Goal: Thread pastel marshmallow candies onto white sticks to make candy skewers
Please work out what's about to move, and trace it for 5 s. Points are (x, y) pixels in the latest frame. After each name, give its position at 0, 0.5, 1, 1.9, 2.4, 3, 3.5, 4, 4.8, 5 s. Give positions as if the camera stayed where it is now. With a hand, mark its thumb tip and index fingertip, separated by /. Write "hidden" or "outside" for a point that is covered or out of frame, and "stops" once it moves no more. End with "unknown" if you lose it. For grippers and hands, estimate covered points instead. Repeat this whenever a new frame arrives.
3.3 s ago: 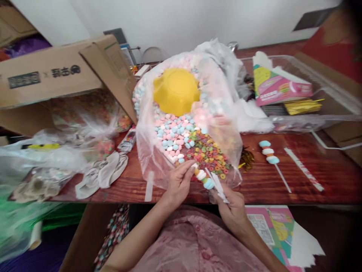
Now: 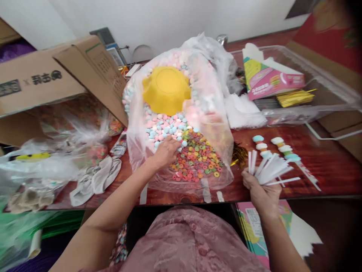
bundle of white sticks: (269, 170) (260, 187) (214, 183) (216, 184) (213, 183) (210, 180) (210, 180) (220, 179) (249, 182) (228, 178)
white skewer stick: hidden (232, 172) (197, 177) (195, 182) (193, 179) (193, 178) (195, 178) (196, 171) (223, 168) (208, 169)
white and blue marshmallow: hidden (187, 163) (175, 164) (178, 170) (174, 164) (176, 164) (180, 166) (199, 183) (227, 177) (215, 177)
left hand: (176, 150)/(179, 151) (191, 167)/(188, 158) (179, 170)/(174, 156) (182, 174)/(181, 168) (177, 168)/(175, 159) (180, 168)/(176, 160) (184, 170)/(182, 164) (202, 190)/(204, 179) (193, 154)/(195, 157) (193, 156)/(195, 160)
right hand: (243, 172)/(246, 171) (232, 180)/(234, 185) (204, 191)/(202, 190) (203, 192)/(206, 201) (204, 192)/(206, 198) (203, 189)/(205, 198) (201, 189)/(205, 198) (204, 187)/(204, 192) (227, 185)/(226, 186) (221, 186)/(217, 179)

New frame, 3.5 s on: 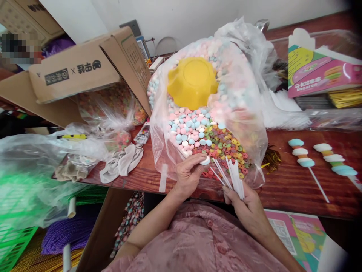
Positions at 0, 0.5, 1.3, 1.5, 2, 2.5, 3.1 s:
bundle of white sticks: (235, 180) (248, 180) (282, 188) (255, 180) (247, 174) (245, 176) (242, 180)
white skewer stick: (217, 175) (219, 168) (249, 169) (231, 168) (229, 166) (226, 169) (224, 173)
white and blue marshmallow: (205, 160) (225, 180) (254, 180) (239, 178) (236, 174) (232, 176) (229, 180)
green and red gummy ring: hidden hidden hidden hidden (220, 155) (216, 159) (219, 166)
left hand: (209, 165)/(208, 159) (229, 188)/(232, 177) (216, 151)/(216, 155) (216, 152)/(218, 157) (217, 159)/(220, 157) (215, 162)/(219, 162) (215, 167)/(225, 165)
right hand: (225, 187)/(227, 197) (228, 186)/(227, 191) (254, 188)/(252, 189) (246, 187)/(241, 180) (242, 183)/(237, 176) (236, 185)/(232, 181) (235, 188)/(230, 182)

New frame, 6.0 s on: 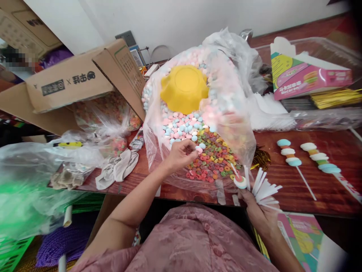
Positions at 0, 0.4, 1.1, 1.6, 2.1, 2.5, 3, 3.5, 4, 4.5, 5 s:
bundle of white sticks: (264, 190) (228, 182) (229, 187) (228, 189) (228, 190) (231, 190) (254, 189) (255, 196) (257, 202) (228, 178) (262, 181)
white skewer stick: (236, 173) (211, 176) (210, 180) (210, 182) (211, 183) (214, 185) (226, 181) (232, 183) (237, 185) (214, 176) (241, 174)
white and blue marshmallow: (240, 183) (219, 183) (218, 189) (216, 190) (212, 187) (216, 189) (231, 190) (236, 189) (241, 189) (217, 180) (243, 179)
blue and pink marshmallow: (199, 150) (197, 165) (195, 167) (198, 170) (202, 170) (206, 173) (226, 182) (231, 182) (235, 182) (211, 172) (239, 169)
green and red gummy ring: (239, 179) (216, 180) (216, 185) (213, 186) (211, 182) (214, 184) hidden hidden hidden (214, 177) (241, 174)
left hand: (198, 152)/(194, 152) (201, 170)/(198, 160) (198, 172)/(195, 161) (199, 175)/(202, 168) (203, 179)/(205, 171) (209, 180)/(211, 171) (221, 197)/(230, 185) (195, 163)/(198, 164) (195, 158)/(196, 162) (198, 159)/(195, 153) (188, 162)/(189, 157)
right hand: (239, 191)/(238, 185) (224, 192)/(218, 188) (222, 197)/(216, 191) (221, 200)/(217, 199) (215, 196)/(211, 195) (219, 197)/(217, 200) (232, 192)/(233, 200) unknown

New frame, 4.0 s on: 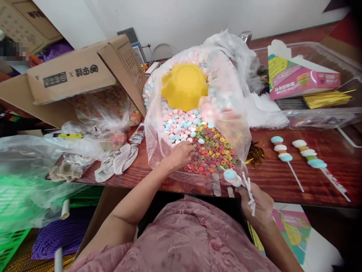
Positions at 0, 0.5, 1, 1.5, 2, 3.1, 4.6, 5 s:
bundle of white sticks: (249, 193) (224, 171) (255, 173) (243, 174) (240, 177) (224, 172) hidden (246, 179)
white skewer stick: (232, 178) (210, 169) (236, 168) (229, 171) (227, 173) (214, 173) hidden (231, 175)
white and blue marshmallow: (236, 181) (214, 172) (238, 172) (232, 175) (230, 177) (216, 176) hidden (232, 177)
blue and pink marshmallow: (230, 175) (208, 165) (234, 163) (226, 167) (224, 169) (210, 169) hidden (228, 170)
green and red gummy ring: hidden (211, 170) (236, 168) (229, 171) (227, 174) (213, 173) hidden hidden
orange gummy ring: hidden hidden hidden hidden (201, 154) (200, 159) hidden (225, 166)
left hand: (193, 152)/(194, 156) (196, 151)/(193, 145) (186, 155)/(187, 151) (201, 161)/(199, 162) (201, 154)/(202, 150) (206, 165)/(202, 150) (190, 139)/(192, 142) (191, 140)/(189, 142)
right hand: (237, 190)/(235, 183) (220, 181)/(213, 174) (238, 179)/(237, 184) (236, 183)/(232, 179) (234, 185)/(228, 181) (222, 182)/(214, 177) unknown

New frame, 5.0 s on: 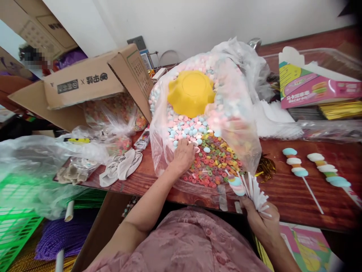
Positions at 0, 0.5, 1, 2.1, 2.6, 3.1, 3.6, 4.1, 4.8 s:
bundle of white sticks: (256, 194) (258, 197) (235, 193) (237, 189) (232, 185) (239, 187) (226, 184) (238, 181) (235, 183)
white skewer stick: (239, 188) (239, 190) (223, 191) (221, 186) (221, 185) (223, 185) (218, 184) (220, 184) (217, 185)
white and blue marshmallow: (240, 190) (240, 191) (224, 192) (222, 188) (222, 187) (224, 187) (218, 185) (220, 184) (216, 185)
blue and pink marshmallow: (235, 182) (235, 183) (218, 184) (217, 179) (217, 178) (218, 178) (212, 177) (215, 175) (210, 174)
pink marshmallow: hidden (202, 156) (202, 168) (207, 166) (209, 163) (210, 169) (206, 167) (208, 166) (204, 165)
green and red gummy ring: hidden hidden hidden (220, 184) (220, 183) (221, 183) (215, 181) stops
orange gummy ring: (232, 178) (232, 178) (214, 178) (214, 174) (212, 173) (211, 172) (209, 172) (211, 171) (207, 170)
left hand: (197, 148)/(194, 149) (205, 159)/(204, 157) (212, 178)/(203, 165) (208, 172)/(211, 165) (207, 168)/(208, 160) (211, 175)/(214, 167) (206, 164)/(210, 163) (218, 176)/(211, 159) (214, 181)/(207, 156)
right hand: (242, 198)/(238, 192) (242, 199)/(238, 195) (231, 201)/(222, 196) (225, 195)/(220, 194) (227, 192)/(219, 188) (227, 194)/(225, 197) (223, 193)/(219, 196) (222, 188)/(223, 200) (220, 191)/(222, 207)

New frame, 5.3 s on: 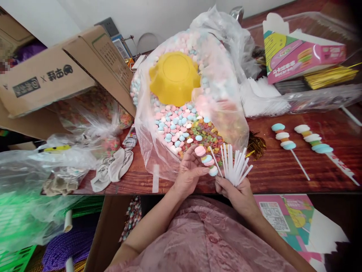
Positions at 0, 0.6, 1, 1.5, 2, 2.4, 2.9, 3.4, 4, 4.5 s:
bundle of white sticks: (235, 166) (238, 171) (244, 174) (336, 152) (317, 181) (299, 170) (299, 168) (281, 175) (224, 172) (226, 174)
white skewer stick: (214, 171) (216, 177) (224, 177) (319, 156) (306, 153) stops
white and blue marshmallow: (213, 171) (215, 177) (223, 177) (317, 154) (303, 149) stops
blue and pink marshmallow: (208, 160) (206, 168) (215, 168) (314, 141) (296, 139) stops
pink marshmallow: (200, 150) (196, 162) (205, 159) (306, 130) (288, 130) stops
pale blue marshmallow: hidden hidden hidden hidden hidden hidden hidden (193, 136) (190, 154) (191, 155)
green and red gummy ring: (210, 166) (211, 173) (219, 173) (316, 148) (299, 144) stops
orange gummy ring: (204, 156) (201, 165) (210, 164) (310, 135) (292, 134) stops
left hand: (209, 169)/(198, 144) (213, 174)/(206, 156) (201, 164)/(206, 151) (220, 175)/(225, 167) (189, 143)/(191, 144) (177, 130)/(182, 130) (183, 138)/(187, 138) (196, 140)/(197, 136) (194, 159)/(190, 148) (192, 159)/(192, 153)
right hand: (216, 176)/(219, 190) (220, 181)/(223, 195) (228, 183)/(230, 196) (311, 166)/(309, 166) (274, 167)/(272, 168) (263, 166)/(263, 171) (261, 164)/(256, 161) (246, 177)/(242, 179) (214, 180)/(223, 195) (214, 182)/(218, 195)

